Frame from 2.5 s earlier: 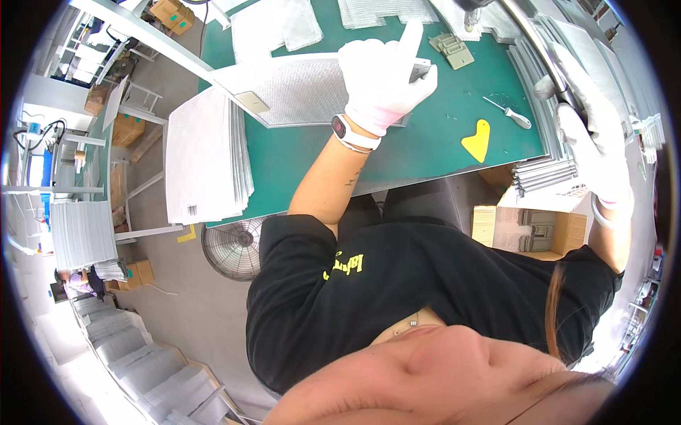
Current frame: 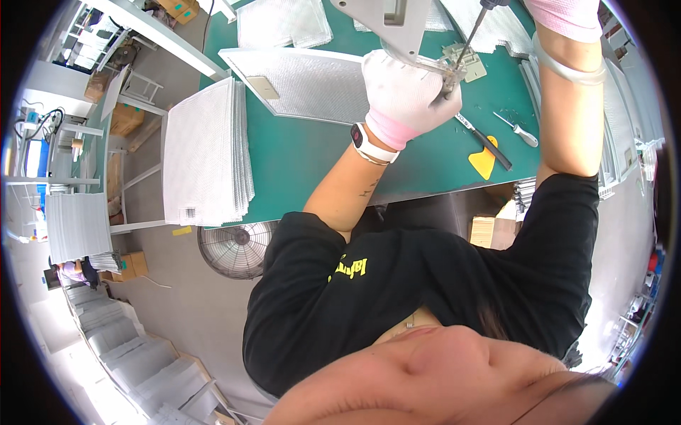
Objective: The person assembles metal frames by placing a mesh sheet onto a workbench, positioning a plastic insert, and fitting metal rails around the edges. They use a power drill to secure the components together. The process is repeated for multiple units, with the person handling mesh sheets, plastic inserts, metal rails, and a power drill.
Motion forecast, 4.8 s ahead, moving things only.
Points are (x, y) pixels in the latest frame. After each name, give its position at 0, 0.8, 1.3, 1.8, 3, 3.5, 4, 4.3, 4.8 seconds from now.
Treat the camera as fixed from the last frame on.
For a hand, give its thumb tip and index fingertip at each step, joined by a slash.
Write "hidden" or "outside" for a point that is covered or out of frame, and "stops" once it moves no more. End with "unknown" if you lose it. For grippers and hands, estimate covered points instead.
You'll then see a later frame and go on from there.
metal-framed mesh filter panel: (319, 87) (319, 83) (313, 85) (318, 95) (414, 223) (421, 234) (408, 210) (421, 222) (440, 229)
power drill with gray screw feeder: (426, 16) (490, 42) (504, 30) (489, 8) (440, 67) (458, 50) (475, 35) (484, 28) hidden
left hand: (445, 83)/(440, 85) (453, 82)/(446, 64) (444, 84)/(426, 87) (441, 101)/(429, 100) (400, 198)/(388, 189) (411, 216)/(406, 201) (394, 186)/(388, 163) (410, 195)/(409, 169) (423, 212)/(418, 193)

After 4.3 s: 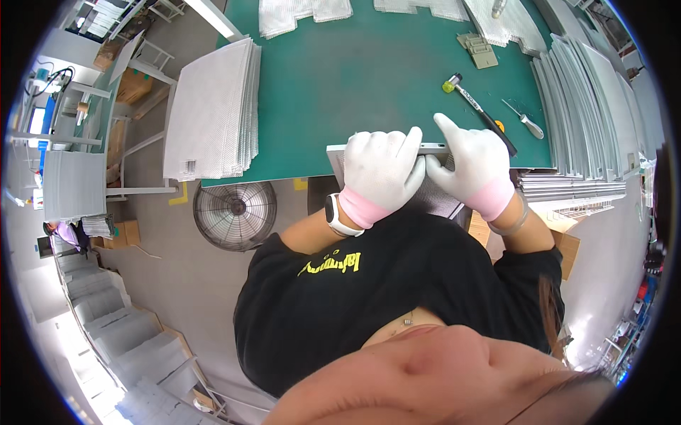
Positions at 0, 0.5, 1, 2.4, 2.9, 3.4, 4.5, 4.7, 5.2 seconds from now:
metal-framed mesh filter panel: (428, 186) (448, 194) (443, 204) (379, 174) (452, 198) (464, 196) (615, 106) stops
power drill with gray screw feeder: (498, 8) hidden hidden (522, 129) (473, 30) hidden (555, 1) stops
left hand: (418, 158)/(419, 130) (430, 177)/(426, 154) (416, 187)/(430, 166) (444, 201)/(447, 184) (440, 177)/(441, 154) (442, 170)/(445, 159) (233, 148)/(201, 136) (229, 149)/(196, 142) (158, 137)/(146, 136)
right hand: (436, 156)/(441, 118) (527, 60)/(552, 16) unknown

